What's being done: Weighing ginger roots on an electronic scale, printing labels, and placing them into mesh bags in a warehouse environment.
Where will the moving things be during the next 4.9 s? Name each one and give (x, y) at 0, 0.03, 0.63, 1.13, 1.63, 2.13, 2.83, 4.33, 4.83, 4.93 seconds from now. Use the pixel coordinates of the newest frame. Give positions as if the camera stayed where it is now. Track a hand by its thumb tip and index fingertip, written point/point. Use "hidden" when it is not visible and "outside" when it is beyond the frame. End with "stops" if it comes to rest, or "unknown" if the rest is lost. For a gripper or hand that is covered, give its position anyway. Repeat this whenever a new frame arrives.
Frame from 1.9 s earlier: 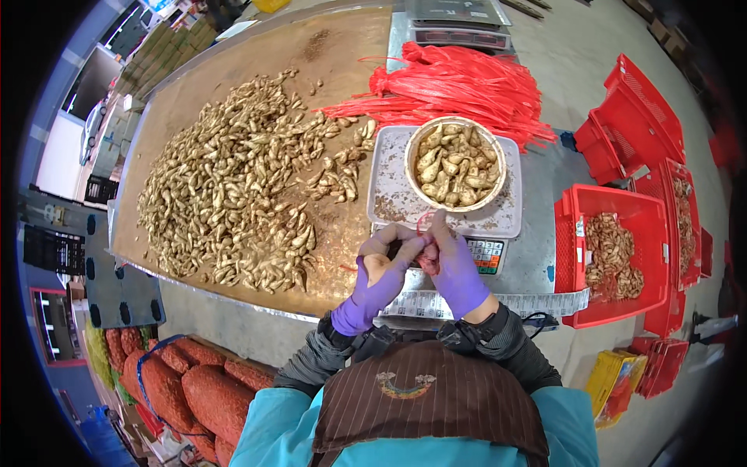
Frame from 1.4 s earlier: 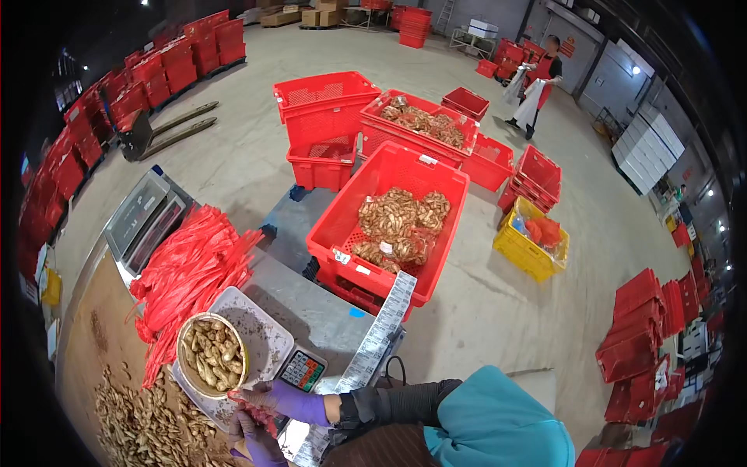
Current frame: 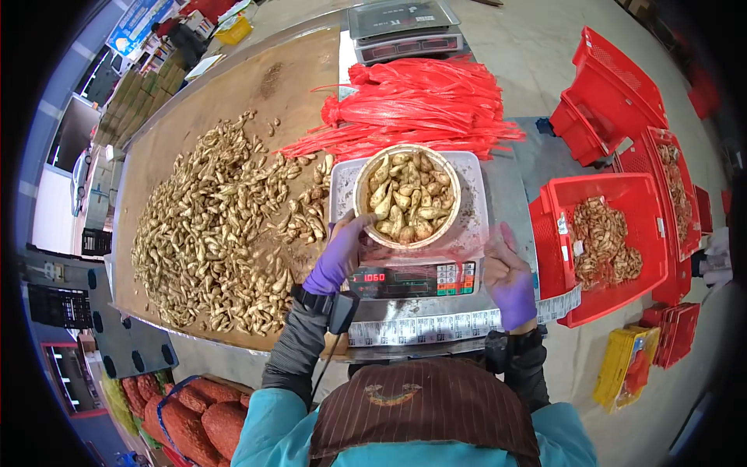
white and yellow plastic bowl: (406, 197) (407, 197) (398, 200) (377, 145) (386, 138) (286, 134) (299, 153) (341, 135) stops
red mesh bag: (449, 249) (450, 247) (447, 234) (416, 204) (410, 206) (397, 197) (419, 183) (436, 192) (433, 188) (424, 192)
portion of ginger roots: (407, 197) (408, 197) (401, 201) (410, 199) (406, 202) (395, 194) (418, 183) (444, 193) (437, 187) (428, 191)
left hand: (370, 217)/(379, 219) (370, 218)/(377, 219) (345, 226)/(342, 229) (341, 190)/(377, 147) (334, 197)/(338, 150) (298, 183)/(305, 182) (297, 169)/(303, 167) (324, 181)/(353, 186) (411, 222)/(400, 192) (410, 219)/(397, 189)
right hand: (511, 242)/(504, 226) (509, 242)/(502, 226) (481, 222)/(458, 196) (423, 121)/(409, 123) (466, 128)/(462, 111) (420, 168)/(432, 132) (474, 117)/(459, 118) (397, 172)/(394, 179) (398, 217)/(409, 206) (403, 217)/(414, 200)

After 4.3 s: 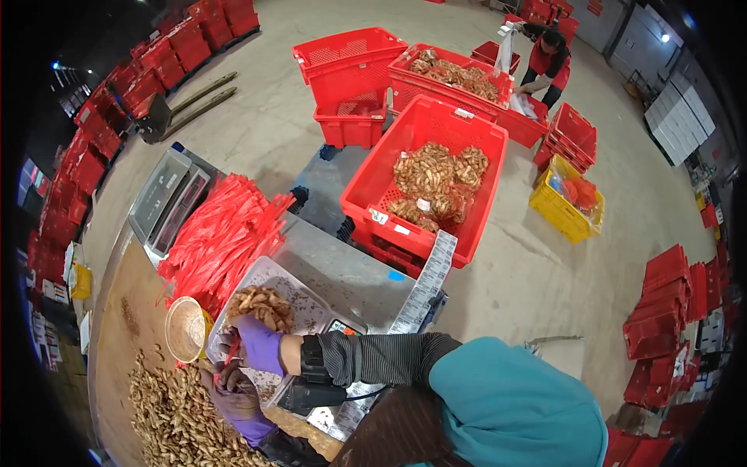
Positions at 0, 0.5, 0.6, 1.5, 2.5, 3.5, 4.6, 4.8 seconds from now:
white and yellow plastic bowl: (189, 329) (189, 329) (189, 329) (189, 329) (189, 329) (189, 329) (187, 337) (217, 323)
red mesh bag: (257, 313) (250, 314) (247, 323) (268, 350) (260, 330) (274, 338) (468, 173) (468, 173)
portion of ginger roots: (260, 308) (250, 312) (247, 320) (272, 355) hidden (281, 341) (468, 173) (468, 173)
left hand: (197, 373)/(212, 361) (257, 349)/(233, 339) (254, 348)/(229, 339) (251, 342)/(248, 337) (261, 332)/(245, 319) (269, 339)/(267, 334) (188, 363)/(187, 363) (204, 360)/(201, 355)
right hand: (226, 325)/(228, 332) (254, 351)/(254, 337) (257, 348)/(251, 331) (245, 338)/(248, 340) (267, 326)/(260, 315) (259, 296)/(264, 290) (492, 121)/(500, 98) (456, 147)/(465, 122)

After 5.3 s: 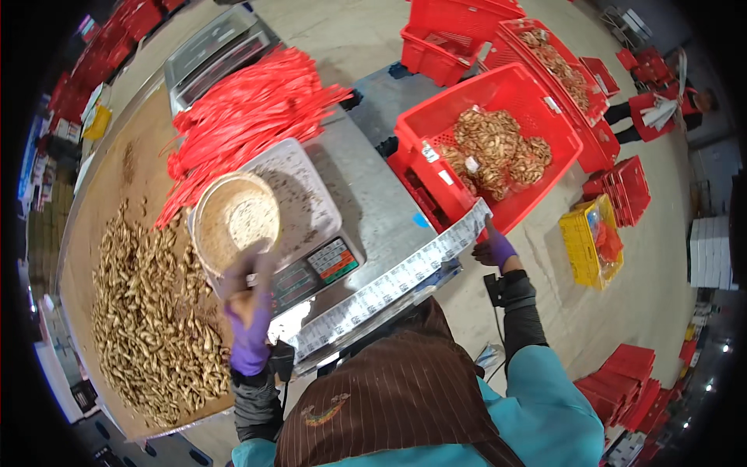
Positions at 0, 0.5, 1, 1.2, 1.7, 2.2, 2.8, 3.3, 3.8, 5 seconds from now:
long strip of printed labels: (394, 284) (438, 240) (429, 266) (421, 270) (433, 265) (333, 304) (246, 354) stops
small white printed label: hidden hidden (489, 246) (490, 250) (483, 250) (342, 176) (257, 224) hidden hidden hidden
handful of ginger roots: hidden hidden hidden hidden hidden hidden (220, 357) (223, 360) (194, 361) (239, 226)
left hand: (270, 260)/(264, 244) (475, 206)/(475, 206) (469, 240)/(465, 239) (473, 240)/(470, 242) (475, 223)/(473, 230) (430, 256)/(429, 240) (211, 391)/(184, 389) (225, 386)/(193, 359) (206, 366)/(179, 349) (126, 333)/(113, 342)
right hand: (486, 216)/(478, 247) (478, 233)/(468, 230) (492, 230)/(482, 225) (483, 245)/(478, 240) (482, 233)/(481, 230) (369, 168)/(368, 162) (260, 208)/(247, 190) (237, 352)/(204, 334) (201, 369)/(171, 347) (174, 328)/(175, 321)

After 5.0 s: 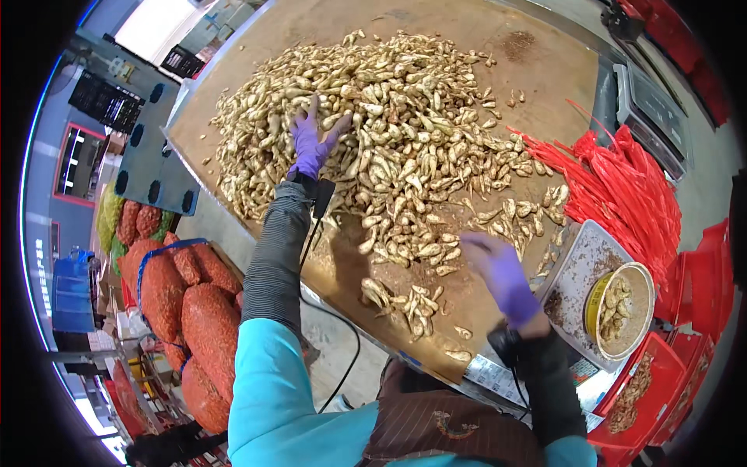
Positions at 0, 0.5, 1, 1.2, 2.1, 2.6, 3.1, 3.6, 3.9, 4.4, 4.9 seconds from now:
red mesh bag: hidden hidden hidden hidden hidden hidden hidden hidden (528, 145) (503, 127) (604, 337)
long strip of printed labels: (502, 378) (502, 378) (502, 378) (502, 378) (502, 378) (512, 383) (579, 418) (545, 402) (539, 400) stops
handful of ginger roots: (385, 163) (394, 177) (412, 215) (441, 213) (624, 312) stops
left hand: (357, 123)/(322, 100) (393, 198)/(382, 142) (415, 246)/(406, 198) (448, 259)/(439, 191) (631, 313)/(639, 291) (527, 386)/(525, 372) (611, 427)/(615, 412) (606, 400)/(614, 392) (515, 157)/(513, 144) (468, 106)/(463, 107) (567, 371)/(576, 348)
right hand: (469, 248)/(467, 237) (408, 209)/(420, 153) (417, 243)/(434, 181) (453, 254)/(481, 180) (645, 330)/(653, 301) (593, 433)/(574, 437) (602, 430)/(600, 425) (587, 411)/(582, 412) (614, 429)/(613, 426) (647, 408)/(645, 402) (624, 352)/(606, 346)

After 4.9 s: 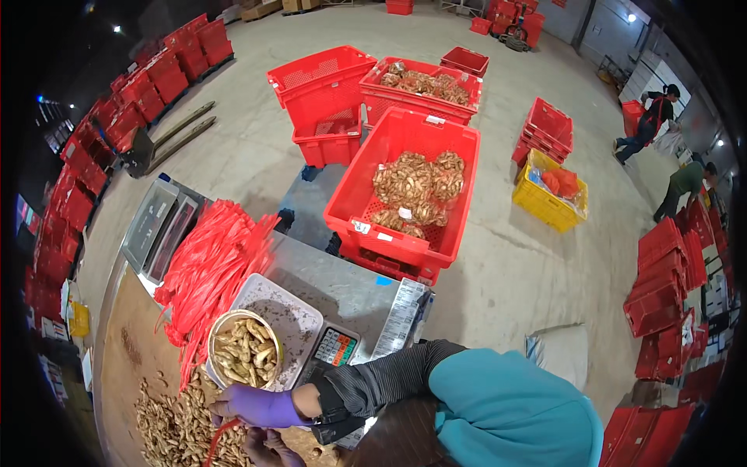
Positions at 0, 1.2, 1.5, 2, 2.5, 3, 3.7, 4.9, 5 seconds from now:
white and yellow plastic bowl: (245, 350) (245, 350) (245, 350) (245, 350) (245, 350) (245, 350) (244, 350) (198, 335) (192, 331)
red mesh bag: (219, 437) (338, 343) (317, 380) (312, 458) (300, 433) (305, 429) (308, 354) (232, 357) (223, 356)
handful of ginger roots: (245, 353) (245, 353) (245, 353) (245, 353) (245, 353) (245, 353) (245, 354) (228, 356) (221, 355)
left hand: (275, 431)/(258, 424) (333, 353)/(350, 358) (317, 381)/(332, 380) (252, 452)/(261, 446) (277, 438)/(279, 441) (271, 457)/(280, 456) (249, 381)/(256, 376) (208, 377)/(175, 350) (202, 372)/(169, 345)
right hand: (221, 422)/(230, 426) (337, 341)/(324, 323) (307, 374)/(311, 374) (325, 432)/(326, 424) (283, 427)/(285, 430) (280, 394)/(280, 403) (323, 315)/(309, 313) (194, 291)/(196, 285) (192, 289)/(192, 276)

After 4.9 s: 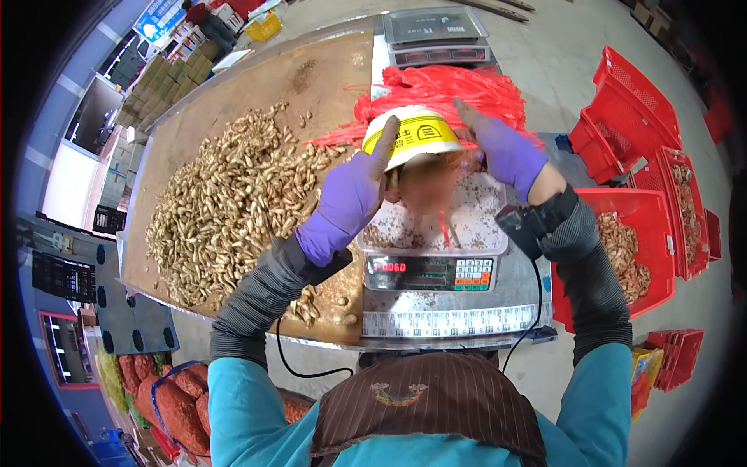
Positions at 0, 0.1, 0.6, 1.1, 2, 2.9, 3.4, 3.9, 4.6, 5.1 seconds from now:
white and yellow plastic bowl: (411, 135) (409, 127) (385, 109) (322, 165) stops
red mesh bag: (427, 187) (422, 176) (419, 169) (413, 190) (428, 187) (460, 199) (433, 207) hidden hidden (431, 206)
small white printed label: hidden hidden (398, 183) (392, 206) hidden (476, 205) hidden hidden hidden hidden
handful of ginger roots: (425, 181) (421, 174) (418, 165) (417, 188) (428, 187) (460, 196) hidden hidden hidden hidden
left hand: (381, 171)/(389, 121) (383, 162)/(390, 113) (344, 153)/(318, 115) (345, 188)/(347, 173) (435, 129)/(452, 162) (396, 147)/(393, 134) (447, 179)/(461, 169) (375, 205)/(372, 182) (359, 219)/(359, 204) (406, 197)/(406, 187)
right hand: (462, 109)/(458, 106) (462, 107)/(463, 97) (469, 99)/(467, 96) (441, 121)/(435, 114) (450, 157)/(444, 173) (454, 224)/(458, 220) (469, 200)/(448, 219) (414, 235)/(402, 220) (435, 235)/(421, 219) (441, 203)/(438, 199)

